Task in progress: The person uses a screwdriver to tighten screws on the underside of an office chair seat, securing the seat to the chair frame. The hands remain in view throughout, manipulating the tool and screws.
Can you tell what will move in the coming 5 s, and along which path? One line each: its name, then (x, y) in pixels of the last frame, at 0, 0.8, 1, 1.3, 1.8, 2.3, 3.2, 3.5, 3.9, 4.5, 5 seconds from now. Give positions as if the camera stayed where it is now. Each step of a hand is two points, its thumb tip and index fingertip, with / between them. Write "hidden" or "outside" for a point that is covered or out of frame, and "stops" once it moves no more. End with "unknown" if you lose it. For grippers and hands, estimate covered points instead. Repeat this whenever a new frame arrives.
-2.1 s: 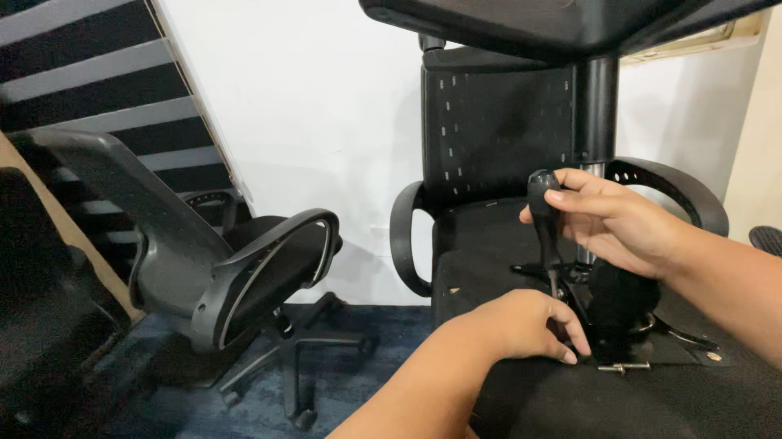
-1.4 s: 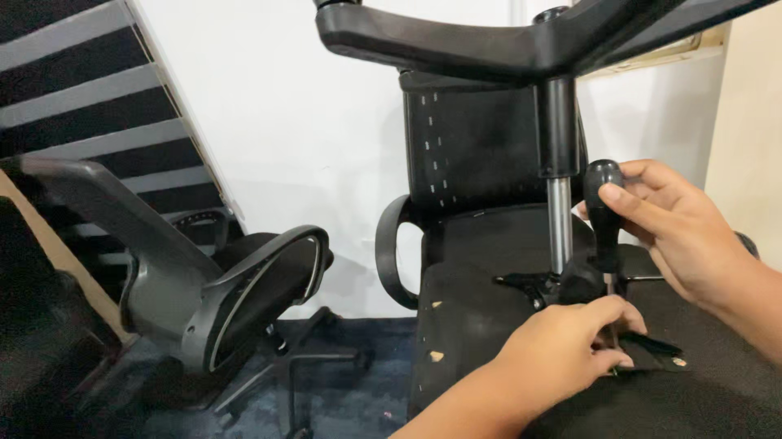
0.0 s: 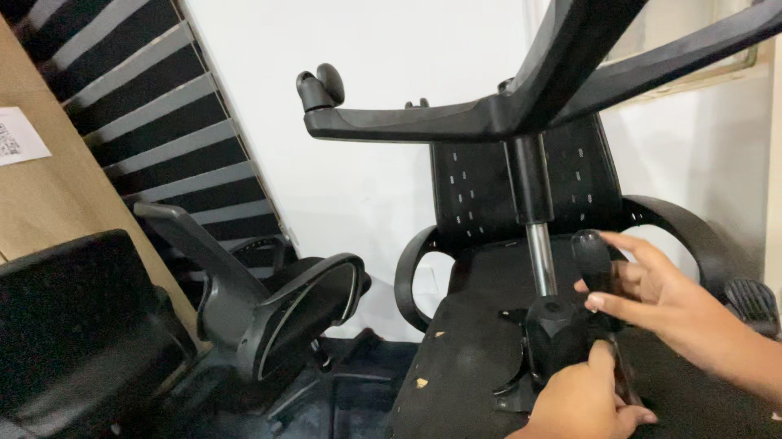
black-handled screwdriver: (604, 312) (619, 304) (611, 302) (620, 303) (623, 307) (635, 304) (641, 308) (640, 309) (623, 315) (644, 307) (641, 310)
left hand: (647, 426)/(601, 361) (657, 412)/(616, 369) (659, 409)/(620, 368) (655, 410)/(625, 376) (649, 403)/(637, 374) (649, 408)/(636, 388) (647, 408)/(633, 387) (653, 411)/(640, 392) stops
right hand: (596, 299)/(588, 241) (589, 230)/(590, 230) (583, 244)/(578, 232) (603, 238)/(590, 226) (605, 233)/(595, 233) (629, 226)/(616, 231) (613, 244)/(628, 234) (616, 240)/(629, 232) (606, 244)/(602, 248) (644, 226)/(638, 226) (630, 238)/(634, 233)

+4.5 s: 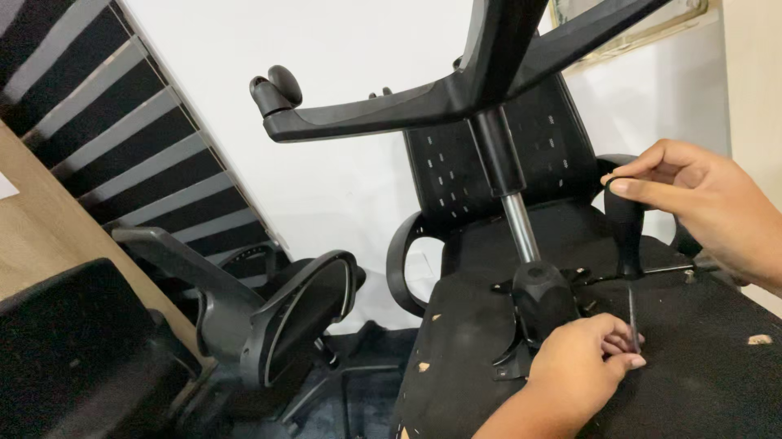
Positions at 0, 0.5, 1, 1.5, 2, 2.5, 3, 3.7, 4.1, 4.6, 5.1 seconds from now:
left hand: (640, 366)/(634, 349) (642, 365)/(632, 349) (636, 363)/(632, 343) (599, 347)/(630, 340) (644, 368)/(637, 355) (641, 360)/(628, 359) stops
right hand: (622, 185)/(616, 185) (609, 198)/(612, 193) (600, 201)/(612, 194) (605, 203)/(603, 193) (619, 192)/(607, 193) (601, 200)/(596, 185) (619, 188)/(606, 186) (620, 186)/(598, 186) (608, 207)/(614, 185) (626, 191)/(641, 188) (601, 208)/(605, 187)

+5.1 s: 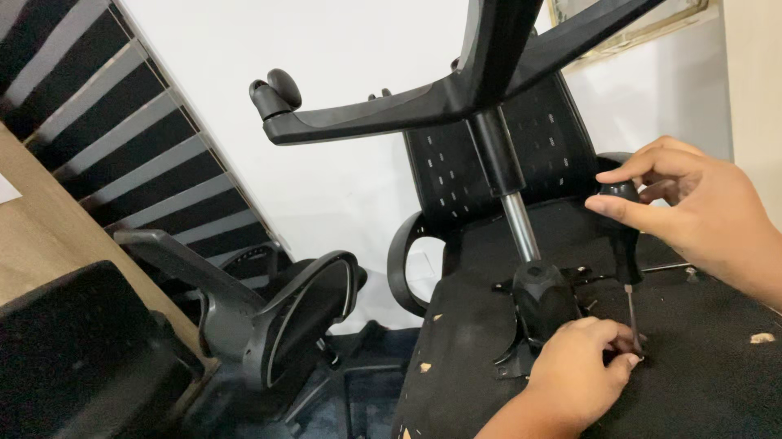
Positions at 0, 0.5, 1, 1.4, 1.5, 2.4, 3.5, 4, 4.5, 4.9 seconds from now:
right hand: (599, 207)/(603, 187) (612, 198)/(613, 196) (618, 185)/(605, 180) (631, 179)/(604, 178) (621, 175)/(609, 183) (625, 184)/(618, 179) (625, 183)/(600, 173) (626, 188)/(600, 193) (610, 190)/(614, 187) (610, 194)/(604, 186)

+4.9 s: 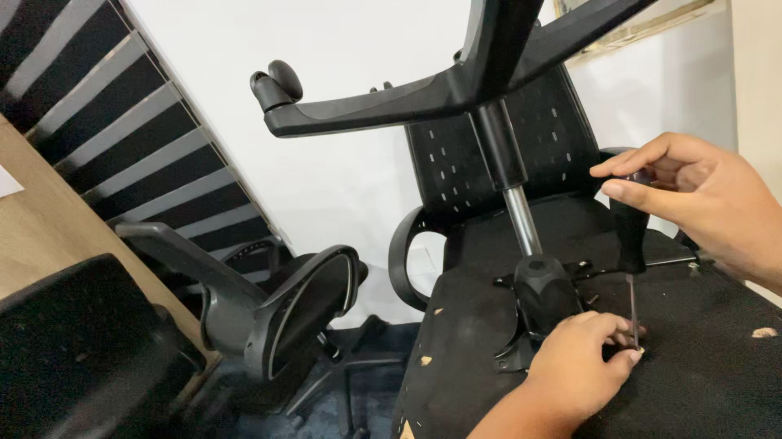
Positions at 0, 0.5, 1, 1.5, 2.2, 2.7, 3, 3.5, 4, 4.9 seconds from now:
black-handled screwdriver: (632, 259) (639, 259) (636, 266) (637, 259) (633, 258) (629, 261) (603, 273) (547, 295) (546, 297) (550, 300)
left hand: (638, 358)/(636, 337) (639, 359)/(636, 343) (639, 360)/(632, 333) (641, 359)/(640, 340) (639, 361)/(637, 348) (640, 359)/(632, 341) (630, 322)/(612, 309) (570, 301)/(572, 302) (569, 304)/(571, 307) (575, 306)/(575, 310)
right hand: (617, 188)/(610, 179) (626, 185)/(637, 174) (604, 201)/(614, 187) (629, 187)/(635, 181) (625, 175)/(612, 173) (614, 187)/(589, 176) (565, 259)/(549, 201) (631, 344)/(624, 317) (615, 355)/(650, 342) (631, 362)/(649, 352)

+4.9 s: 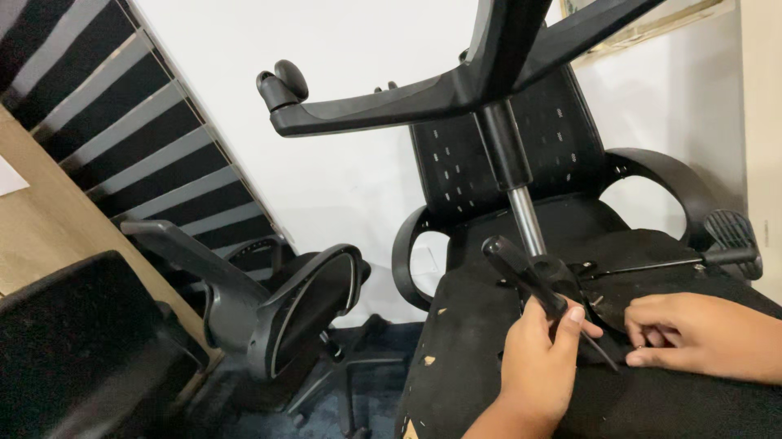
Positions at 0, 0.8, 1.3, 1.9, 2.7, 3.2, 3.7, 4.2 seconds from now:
right hand: (633, 364)/(651, 354) (628, 354)/(642, 343) (637, 354)/(603, 342) (639, 361)/(623, 358) (640, 352)/(626, 342) (642, 359)/(634, 357) (635, 358)/(631, 351) (638, 355)/(641, 350)

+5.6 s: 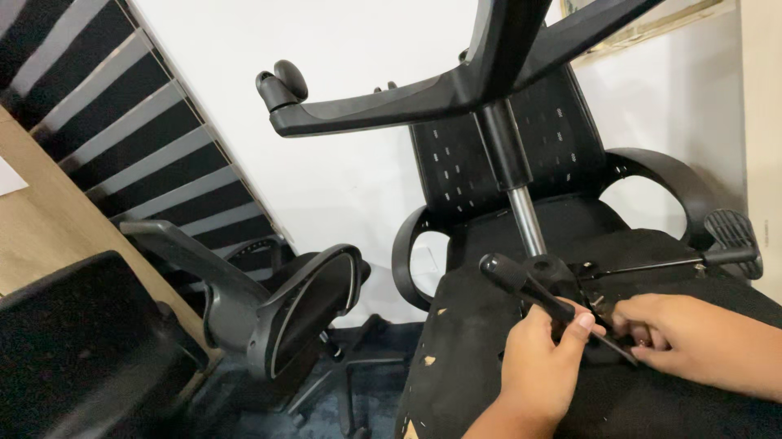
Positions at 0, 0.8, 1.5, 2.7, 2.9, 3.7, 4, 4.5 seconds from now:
right hand: (635, 358)/(626, 342) (636, 357)/(634, 348) (629, 356)/(629, 341) (646, 362)/(641, 359) (639, 359)/(626, 354) (640, 354)/(636, 344) (636, 358)/(624, 350) (636, 355)/(624, 340)

